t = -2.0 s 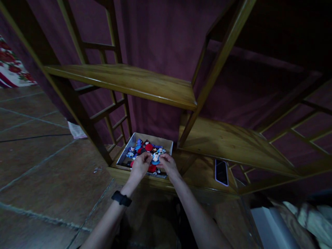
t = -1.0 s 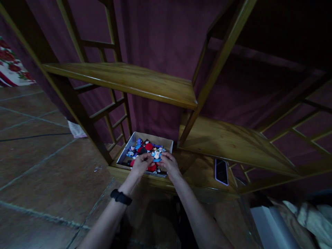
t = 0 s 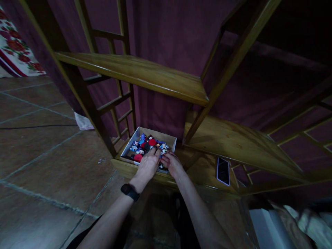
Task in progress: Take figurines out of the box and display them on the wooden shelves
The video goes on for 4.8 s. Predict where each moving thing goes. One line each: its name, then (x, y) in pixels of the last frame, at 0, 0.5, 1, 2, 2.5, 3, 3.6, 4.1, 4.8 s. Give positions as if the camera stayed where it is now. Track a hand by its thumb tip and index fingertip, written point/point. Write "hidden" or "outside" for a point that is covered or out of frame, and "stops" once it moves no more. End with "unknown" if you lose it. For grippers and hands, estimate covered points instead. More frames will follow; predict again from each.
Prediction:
left hand: (158, 159)/(162, 151) (158, 160)/(164, 153) (160, 161)/(166, 155) (161, 162)/(166, 157) (160, 162)/(167, 157) (160, 162)/(167, 157) (162, 158)/(161, 153) (160, 154)/(158, 151) (156, 153)/(154, 151)

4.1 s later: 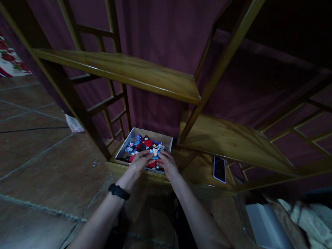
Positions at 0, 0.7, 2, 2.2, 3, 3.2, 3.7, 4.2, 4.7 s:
right hand: (159, 153)/(159, 152) (158, 153)/(158, 152) (155, 156)/(155, 151) (156, 154)/(158, 150) (152, 157)/(152, 152) (154, 154)/(154, 150) (158, 152)/(157, 150) (158, 153)/(156, 151) (156, 153)/(155, 152)

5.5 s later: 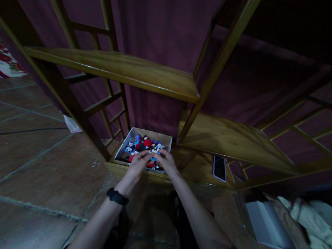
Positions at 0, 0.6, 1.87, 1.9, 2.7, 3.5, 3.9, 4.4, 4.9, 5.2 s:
right hand: (155, 154)/(154, 153) (157, 153)/(155, 151) (156, 154)/(155, 150) (156, 153)/(155, 150) (156, 155)/(156, 150) (159, 155)/(161, 149) (159, 154)/(160, 149) (160, 155)/(159, 150) (157, 155)/(157, 152) (158, 156)/(158, 153)

